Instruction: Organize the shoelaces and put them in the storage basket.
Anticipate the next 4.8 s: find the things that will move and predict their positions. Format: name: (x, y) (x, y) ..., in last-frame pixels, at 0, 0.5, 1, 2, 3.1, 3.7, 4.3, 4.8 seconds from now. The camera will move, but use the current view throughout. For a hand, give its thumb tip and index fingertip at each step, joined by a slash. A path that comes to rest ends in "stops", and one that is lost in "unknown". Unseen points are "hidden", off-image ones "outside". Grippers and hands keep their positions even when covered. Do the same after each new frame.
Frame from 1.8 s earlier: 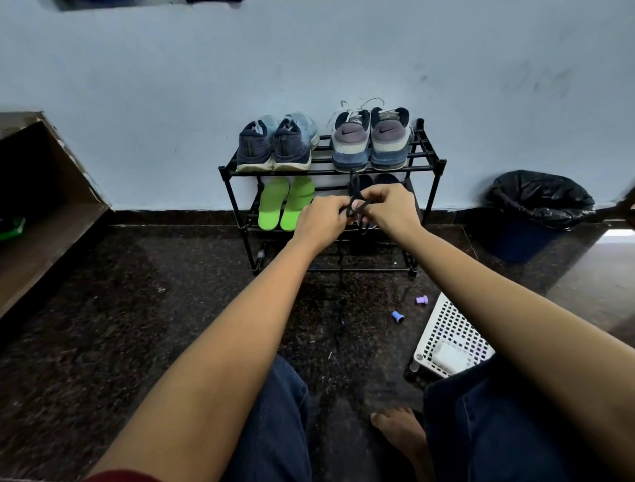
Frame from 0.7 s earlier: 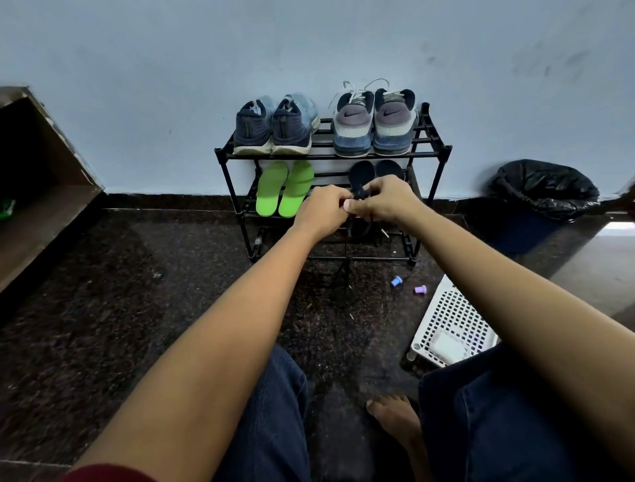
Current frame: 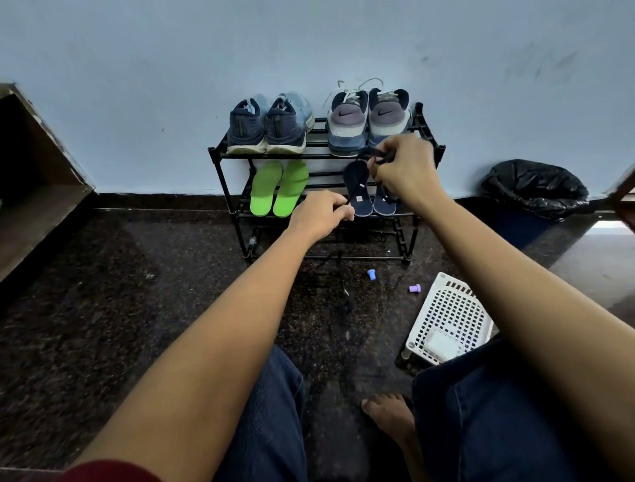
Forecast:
black shoelace: (375, 164) (453, 117) (357, 202) (362, 215) (341, 184) (334, 193) (324, 180) (313, 188)
left hand: (349, 207)/(351, 219) (340, 221)/(340, 231) (348, 200)/(348, 209) (340, 208)/(349, 215) (321, 179)/(331, 184) (341, 191)/(351, 208) (328, 166)/(341, 158) (316, 162)/(325, 145)
right hand: (376, 161)/(374, 165) (453, 114)/(450, 108) (345, 200)/(364, 196) (371, 198)/(369, 198) (336, 184)/(329, 180) (339, 166)/(339, 188) (331, 197)/(320, 180) (315, 200)/(305, 208)

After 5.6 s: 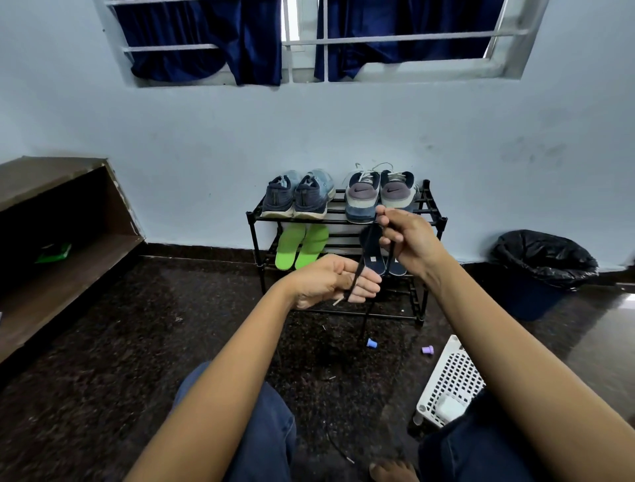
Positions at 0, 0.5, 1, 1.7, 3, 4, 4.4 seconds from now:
black shoelace: (362, 263) (364, 257) (341, 245) (322, 245) (344, 261) (317, 235) (317, 238)
left hand: (354, 286)/(377, 283) (365, 260)/(392, 254) (343, 235)/(361, 228) (317, 219)/(334, 216) (348, 251)/(363, 257) (312, 216)/(332, 214) (316, 221)/(333, 221)
right hand: (382, 212)/(374, 210) (383, 239)/(377, 232) (341, 273)/(337, 262) (326, 271)/(320, 276) (361, 225)/(355, 224) (317, 257)/(311, 269) (321, 254)/(317, 270)

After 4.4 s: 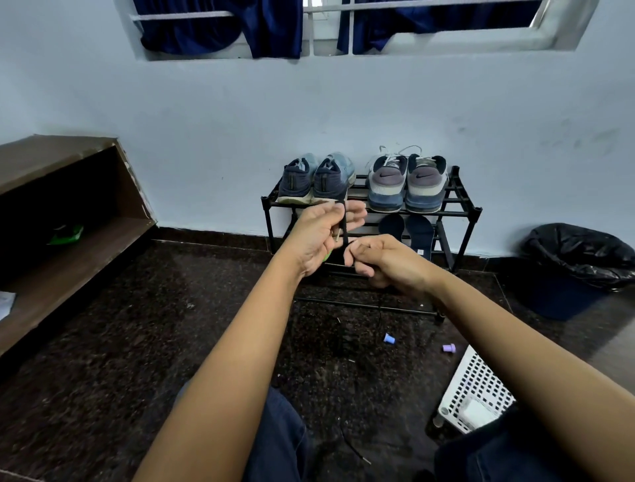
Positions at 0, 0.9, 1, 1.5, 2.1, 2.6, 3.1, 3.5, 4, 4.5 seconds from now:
black shoelace: (344, 227) (375, 273) (369, 266) (360, 242) (342, 226) (365, 258) (371, 273) (361, 248) (368, 251) (335, 222)
left hand: (343, 208)/(363, 209) (390, 260)/(404, 278) (385, 247)/(401, 262) (367, 222)/(390, 224) (341, 203)/(361, 203) (370, 243)/(389, 254) (386, 256)/(402, 274) (371, 226)/(394, 239) (381, 228)/(404, 239) (330, 196)/(356, 201)
right hand: (349, 246)/(344, 263) (412, 206)/(411, 209) (391, 233)/(391, 237) (360, 260)/(347, 241) (348, 256)/(345, 267) (399, 205)/(395, 208) (411, 215)/(407, 214) (372, 256)/(355, 238) (374, 240)/(364, 237) (346, 249)/(344, 267)

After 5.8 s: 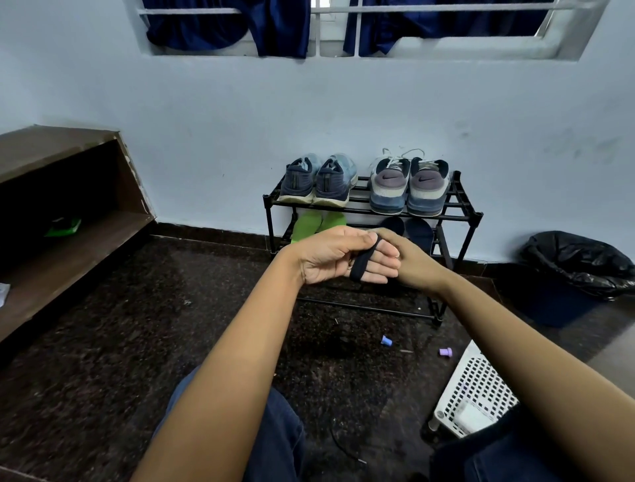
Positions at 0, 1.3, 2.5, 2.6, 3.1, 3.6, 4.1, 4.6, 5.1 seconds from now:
black shoelace: (362, 260) (368, 262) (352, 236) (355, 242) (378, 272) (384, 272) (399, 266) (425, 311) (483, 360)
left hand: (380, 240)/(395, 257) (378, 243)/(397, 268) (352, 209)/(374, 221) (360, 218)/(378, 234) (396, 245)/(409, 271) (405, 246)/(404, 265) (411, 244)/(417, 257) (426, 293)/(433, 299) (427, 331)/(435, 339)
right hand: (371, 264)/(361, 245) (411, 196)/(408, 199) (353, 257)/(347, 276) (357, 251)/(353, 271) (394, 228)/(403, 256) (402, 244)/(389, 246) (413, 246)/(399, 247) (425, 296)/(424, 294) (489, 358)/(490, 357)

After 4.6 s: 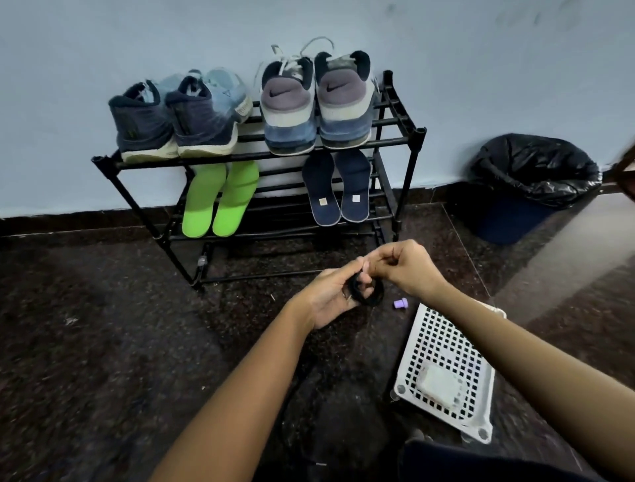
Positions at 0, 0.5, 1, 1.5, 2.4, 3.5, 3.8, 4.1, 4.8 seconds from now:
black shoelace: (365, 288) (442, 312) (435, 311) stops
black shoelace: (280, 328) (280, 328) (280, 328) (280, 328) (289, 324) (191, 264) (183, 290) (193, 275) (210, 220)
left hand: (364, 261)/(373, 270) (375, 298)/(385, 306) (355, 312)/(362, 312) (301, 316)/(305, 314) (237, 294)/(242, 289) (111, 311)/(119, 342) (109, 300)/(125, 325) (140, 266)/(152, 288) (170, 257)/(174, 270)
right hand: (363, 267)/(360, 265) (449, 307)/(450, 306) (440, 301)/(441, 307) (359, 317)/(354, 306) (279, 299)/(273, 304) (391, 162)/(406, 131) (253, 232)/(242, 215) (139, 286)/(187, 297) (203, 179)/(223, 200)

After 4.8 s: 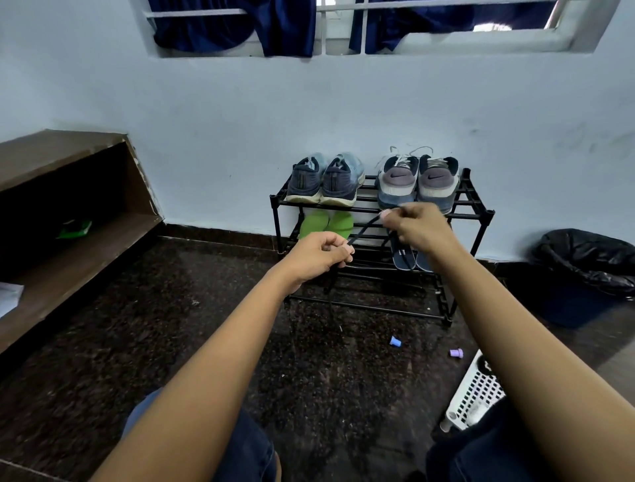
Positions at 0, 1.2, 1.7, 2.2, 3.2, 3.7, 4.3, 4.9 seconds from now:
black shoelace: (355, 238) (385, 218) (355, 229) (338, 246) (376, 224) (383, 230) (335, 258) (347, 254)
left hand: (351, 248)/(352, 254) (351, 250)/(353, 256) (341, 249)/(344, 252) (337, 246)/(342, 250) (343, 254)/(346, 258) (348, 262)/(341, 267) (345, 236)/(352, 246) (353, 238)/(363, 244)
right hand: (378, 214)/(382, 226) (451, 180)/(440, 186) (363, 250)/(362, 233) (339, 250)/(338, 244) (429, 195)/(424, 199) (444, 214)/(437, 214) (357, 259)/(345, 241) (363, 236)/(362, 238)

